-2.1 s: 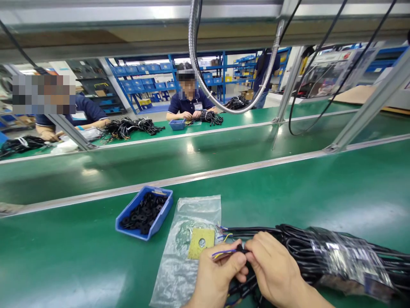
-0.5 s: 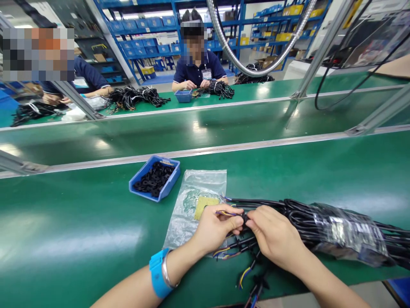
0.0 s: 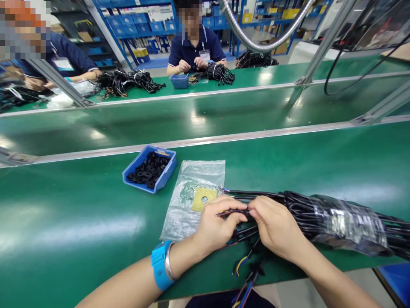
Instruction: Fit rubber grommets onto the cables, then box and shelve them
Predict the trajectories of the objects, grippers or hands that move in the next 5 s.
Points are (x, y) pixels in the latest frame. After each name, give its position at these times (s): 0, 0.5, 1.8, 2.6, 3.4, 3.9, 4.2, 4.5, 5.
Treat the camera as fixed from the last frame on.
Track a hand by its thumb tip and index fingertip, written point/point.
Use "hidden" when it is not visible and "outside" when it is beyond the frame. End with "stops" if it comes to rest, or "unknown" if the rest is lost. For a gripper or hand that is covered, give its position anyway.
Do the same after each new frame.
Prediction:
plastic-wrapped bundle of black cables: (324, 222) (326, 221) (319, 221) (321, 221) (317, 226) (302, 221) (303, 224) (302, 224) (305, 220)
black rubber grommet: (248, 212) (245, 206) (242, 223) hidden hidden hidden hidden hidden hidden
left hand: (247, 213)/(249, 211) (235, 209)/(232, 203) (225, 233)/(238, 218) (240, 232)/(247, 235) (238, 224)/(231, 195) (227, 212)/(235, 213) (154, 160)/(161, 157) (164, 163)/(167, 162) (165, 170)/(169, 167)
right hand: (254, 208)/(250, 217) (251, 210)/(248, 213) (249, 220)/(247, 223) (256, 207)/(250, 210) (237, 207)/(234, 208) (237, 215)/(238, 221) (236, 213)/(235, 213) stops

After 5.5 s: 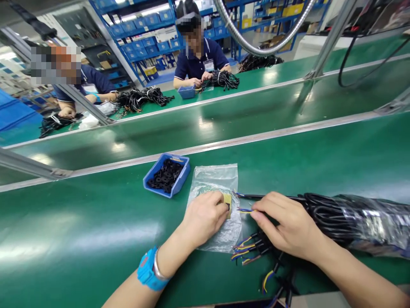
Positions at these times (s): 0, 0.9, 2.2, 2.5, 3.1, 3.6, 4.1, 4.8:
plastic-wrapped bundle of black cables: (346, 221) (357, 222) (364, 223) (362, 221) (358, 214) (357, 219) (351, 212) (348, 213)
black rubber grommet: (227, 208) (242, 215) (254, 206) (265, 199) (282, 215) (273, 212) (280, 214) (281, 219)
left hand: (229, 211)/(225, 213) (243, 219)/(243, 207) (263, 218)/(252, 202) (268, 206)/(260, 194) (287, 226)/(280, 208) (282, 218)/(275, 210) (290, 225)/(284, 208) (297, 234)/(285, 214)
right hand: (256, 213)/(253, 214) (256, 217)/(250, 217) (274, 209)/(267, 207) (277, 204)/(270, 197) (290, 219)/(292, 230) (282, 215)/(281, 223) (288, 215)/(294, 230) (288, 219)/(295, 234)

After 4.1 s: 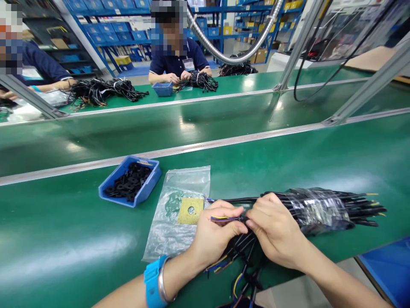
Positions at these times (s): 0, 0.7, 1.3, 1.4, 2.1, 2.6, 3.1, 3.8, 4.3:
plastic-wrapped bundle of black cables: (298, 212) (296, 213) (299, 212) (300, 213) (297, 211) (303, 213) (308, 216) (307, 219) (300, 219)
left hand: (252, 227)/(247, 212) (257, 236)/(248, 217) (237, 226)/(237, 219) (235, 226)/(238, 221) (242, 235)/(254, 237) (240, 230)/(236, 213) (246, 246)/(249, 239) (260, 211)/(269, 209) (232, 233)/(229, 224)
right hand: (251, 218)/(256, 232) (251, 221)/(257, 235) (248, 222)/(244, 224) (248, 220)/(244, 224) (250, 223)/(258, 235) (248, 223)/(254, 235) (307, 238)/(275, 196) (294, 241)/(306, 219) (272, 246)/(269, 228)

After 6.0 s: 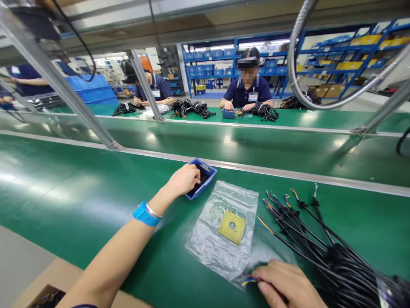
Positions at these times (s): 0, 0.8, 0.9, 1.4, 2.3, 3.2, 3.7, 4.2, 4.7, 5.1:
plastic-wrapped bundle of black cables: (349, 272) (380, 293) (379, 293) (398, 293) (390, 295) (401, 306) (392, 302) (389, 295) (387, 297) (383, 293)
black rubber grommet: hidden (237, 224) (242, 225) (248, 228) (260, 251) (265, 254) (265, 249) (273, 271) (270, 264) (276, 277)
left hand: (200, 180)/(200, 182) (235, 226)/(236, 227) (238, 227)/(239, 228) (251, 223)/(243, 229) (263, 264)/(256, 242) (267, 262)/(260, 243) (274, 262)/(266, 245) (281, 287)/(279, 264) (280, 272)/(272, 268) (284, 294)/(285, 278)
right hand: (264, 286)/(254, 281) (266, 284)/(256, 284) (265, 283)/(256, 283) (279, 268)/(270, 255) (271, 263)/(268, 253) (283, 269)/(269, 255) (287, 267)/(283, 264) (287, 278)/(288, 294) (279, 272)/(275, 274) (282, 281)/(287, 301)

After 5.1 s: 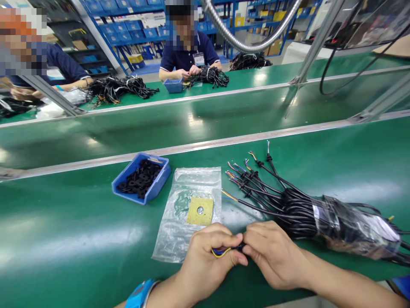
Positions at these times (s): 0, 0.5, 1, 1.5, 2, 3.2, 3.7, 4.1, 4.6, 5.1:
plastic-wrapped bundle of black cables: (317, 220) (314, 220) (315, 222) (317, 223) (319, 224) (306, 232) (310, 222) (312, 222) (313, 222) (325, 237)
black rubber grommet: (242, 246) (238, 239) (239, 241) (236, 241) (237, 248) hidden hidden hidden hidden (239, 267)
black rubber grommet: hidden hidden hidden hidden hidden hidden (181, 196) (202, 216) (209, 213) (218, 230)
left hand: (249, 259)/(248, 245) (245, 248)/(241, 241) (241, 253)/(240, 225) (229, 247)/(233, 233) (239, 256)/(239, 244) (151, 171)/(155, 166) (182, 199)/(183, 191) (201, 214)/(205, 211) (209, 219)/(209, 222) (219, 230)/(214, 224)
right hand: (247, 247)/(254, 260) (245, 244)/(246, 252) (243, 241)/(251, 254) (243, 243)/(249, 255) (245, 248)/(249, 257) (227, 235)/(233, 242) (238, 245)/(243, 252) unknown

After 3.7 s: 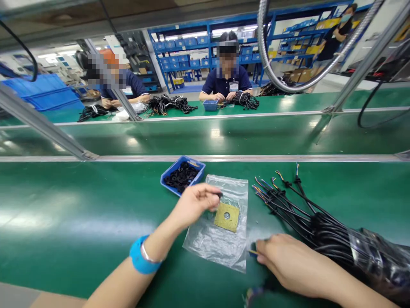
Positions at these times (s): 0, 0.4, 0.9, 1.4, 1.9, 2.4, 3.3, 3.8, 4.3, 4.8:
plastic-wrapped bundle of black cables: (346, 248) (348, 247) (350, 246) (362, 253) (356, 249) (359, 249) (361, 246) (366, 248) (362, 249) (361, 251)
black rubber grommet: (219, 195) (232, 217) (237, 218) (253, 229) (249, 231) (253, 233) (278, 245) (281, 243) (285, 246) (286, 241)
left hand: (222, 197)/(219, 192) (234, 215)/(234, 214) (237, 223)/(236, 226) (255, 227)/(248, 224) (250, 237)/(249, 225) (257, 242)/(248, 228) (287, 258)/(280, 241) (292, 253)/(283, 245) (296, 261)/(286, 241) (293, 246)/(286, 234)

